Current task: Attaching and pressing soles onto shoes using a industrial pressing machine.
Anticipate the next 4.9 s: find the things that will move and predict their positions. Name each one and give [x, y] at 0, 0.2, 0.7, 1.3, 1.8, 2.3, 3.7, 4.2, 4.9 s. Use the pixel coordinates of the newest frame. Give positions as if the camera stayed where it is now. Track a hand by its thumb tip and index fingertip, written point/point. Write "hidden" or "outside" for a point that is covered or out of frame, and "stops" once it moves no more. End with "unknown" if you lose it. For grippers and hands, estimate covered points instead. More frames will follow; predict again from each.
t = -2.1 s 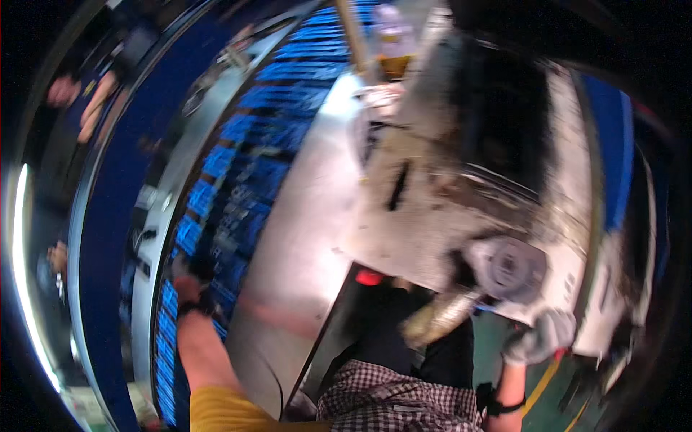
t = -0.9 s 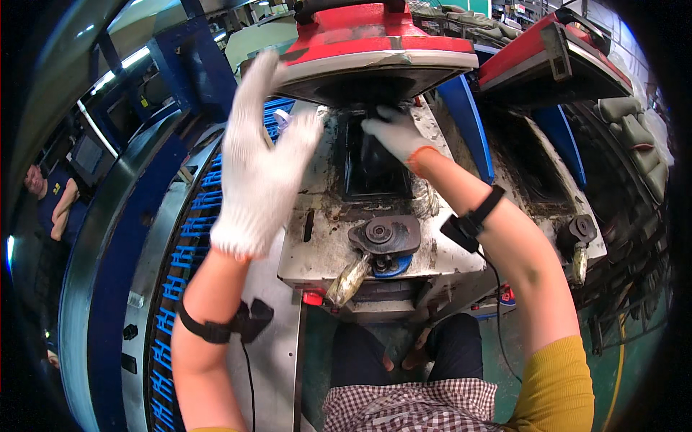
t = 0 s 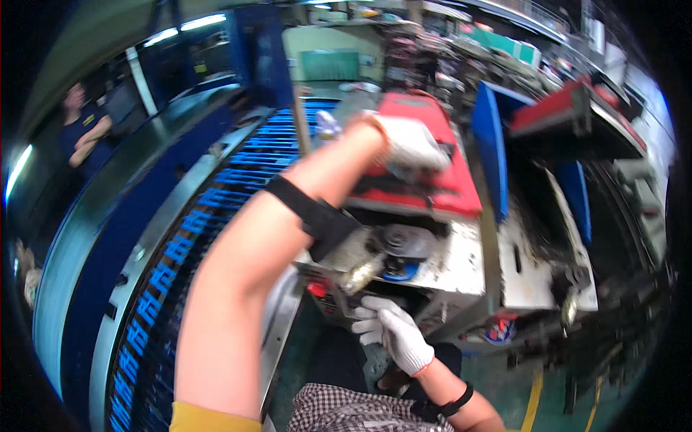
black shoe: hidden hidden hidden hidden hidden hidden [143, 325] [143, 325] [169, 302]
red press lid with black handle: [416, 157] [425, 166] [414, 167] [413, 165] [437, 164] [444, 161] [421, 161] stops
press locking lever with taped handle: [381, 261] [399, 260] [435, 256] [397, 261] [394, 257] [394, 257] [425, 248] [418, 237] [439, 249]
left hand: [451, 169]/[432, 171] [451, 211]/[436, 199] [443, 210]/[430, 205] [440, 208]/[420, 200] [455, 156]/[435, 146] [453, 153]/[436, 144] [452, 209]/[431, 194] [343, 246]/[322, 211] [150, 299]/[147, 313]
right hand: [386, 308]/[370, 298] [391, 288]/[369, 277] [476, 274]/[455, 267] [391, 301]/[399, 281] [337, 283]/[315, 287] [330, 289]/[309, 293] [423, 251]/[433, 225] [435, 243]/[438, 222] [459, 247]/[460, 224]

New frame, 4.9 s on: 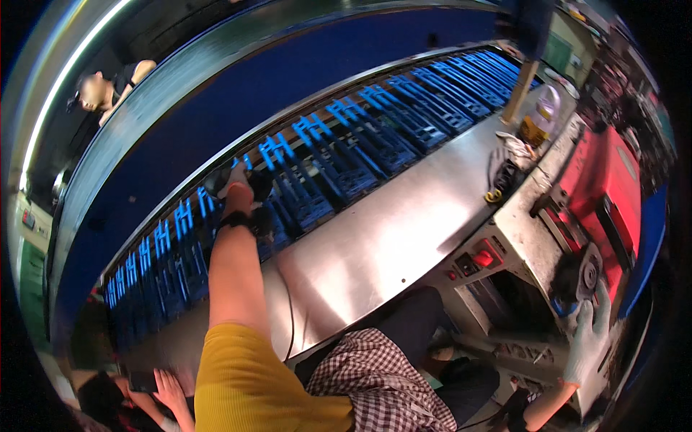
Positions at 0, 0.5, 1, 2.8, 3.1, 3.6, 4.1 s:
black shoe: [242, 181] [344, 222] [617, 353] hidden hidden [606, 368] hidden
left hand: [221, 170]/[209, 184] [281, 241]/[317, 204] [574, 388]/[596, 343] [595, 231]/[593, 215] [598, 235]/[599, 228] [592, 231]/[593, 220] [605, 255]/[595, 215]
right hand: [583, 296]/[594, 275] [577, 303]/[597, 282] [570, 407]/[588, 381] [607, 403]/[614, 384] unknown

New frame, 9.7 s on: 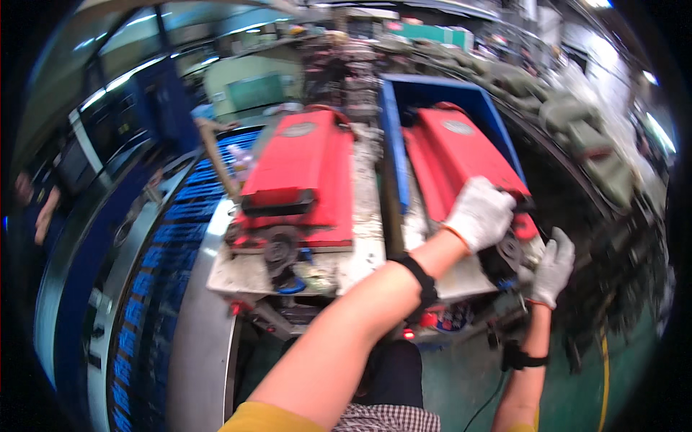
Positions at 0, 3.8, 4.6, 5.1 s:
press locking lever with taped handle: [301, 268] [301, 268] [294, 286] [263, 286]
left hand: [509, 213]/[505, 212] [351, 198]/[332, 183] [322, 210]/[305, 220] [314, 212]/[308, 203]

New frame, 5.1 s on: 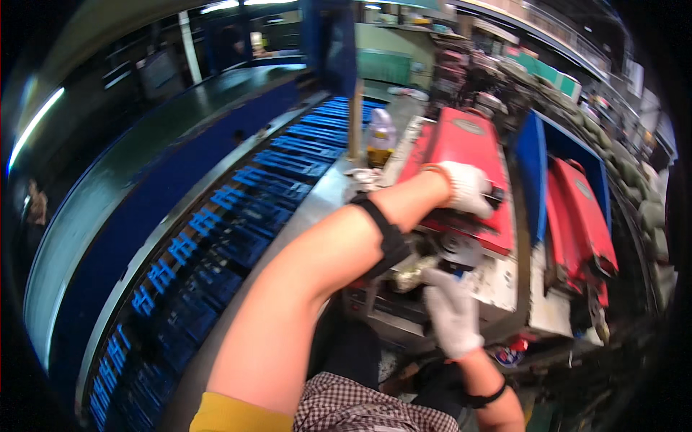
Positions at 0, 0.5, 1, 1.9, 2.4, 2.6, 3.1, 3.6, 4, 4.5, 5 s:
black shoe: hidden hidden [460, 176] [245, 194] [252, 191] stops
black shoe: [142, 334] [142, 334] [142, 334] [142, 334] [142, 334] [142, 334] [143, 330] [316, 229] [458, 172] [451, 175] hidden
red press lid with black handle: [463, 173] [474, 109] [483, 94] [483, 94] [483, 94] [483, 94] [483, 94] [483, 94] [483, 94] [504, 98] [469, 170]
left hand: [487, 217]/[473, 204] [533, 127]/[519, 90] [391, 205]/[383, 175] [248, 183]/[249, 191] [257, 209]/[241, 211] [184, 272]/[156, 265] [141, 335]/[148, 332] [279, 257]/[309, 235] [451, 157]/[421, 103] [519, 62]/[512, 51] [505, 190]/[482, 194]
right hand: [431, 286]/[426, 268] [468, 193]/[465, 174] [477, 154]/[474, 146] [493, 251]/[496, 230] [498, 250]/[496, 235] [501, 244]/[501, 231] [484, 250]/[489, 237] [357, 275]/[369, 213] [468, 156]/[470, 145] [432, 183]/[447, 167] [410, 305]/[397, 293]

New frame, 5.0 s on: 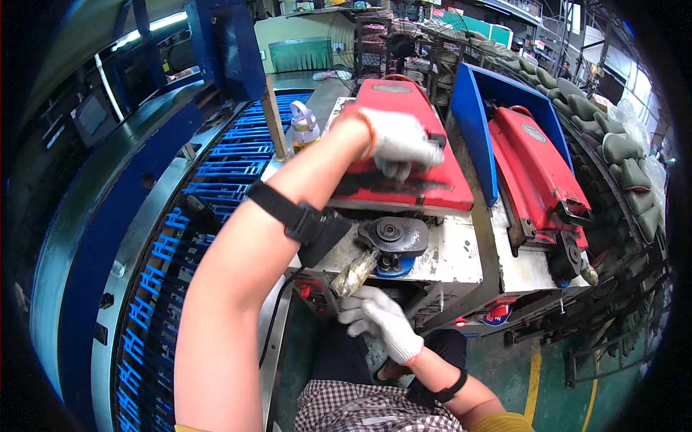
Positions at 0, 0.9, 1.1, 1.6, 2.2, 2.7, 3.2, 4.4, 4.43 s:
black shoe: hidden hidden hidden hidden hidden [547, 188] [574, 200] [178, 220] [174, 221]
red press lid with black handle: [400, 146] [384, 150] stops
red press lid with black handle: [537, 173] [537, 173] [537, 173] [537, 173] [540, 174] [590, 121] [600, 111] [482, 111] [482, 111]
press locking lever with taped handle: [580, 267] [580, 267] [578, 264] [574, 264] [564, 274] [562, 277] [562, 277] hidden hidden
left hand: [441, 161]/[418, 170] [428, 196]/[402, 195] [435, 198]/[409, 195] [501, 190]/[493, 172] [566, 228]/[579, 202] [587, 144]/[592, 109] [588, 145]/[578, 97] [196, 218]/[183, 218] [195, 222]/[180, 221]
right hand: [366, 302]/[352, 291] [538, 263]/[538, 246] [586, 255]/[588, 248] [580, 247]/[579, 254] [555, 295]/[568, 274] [533, 206]/[545, 179] [582, 189]/[567, 195] [469, 245]/[463, 232] [468, 245]/[462, 231]

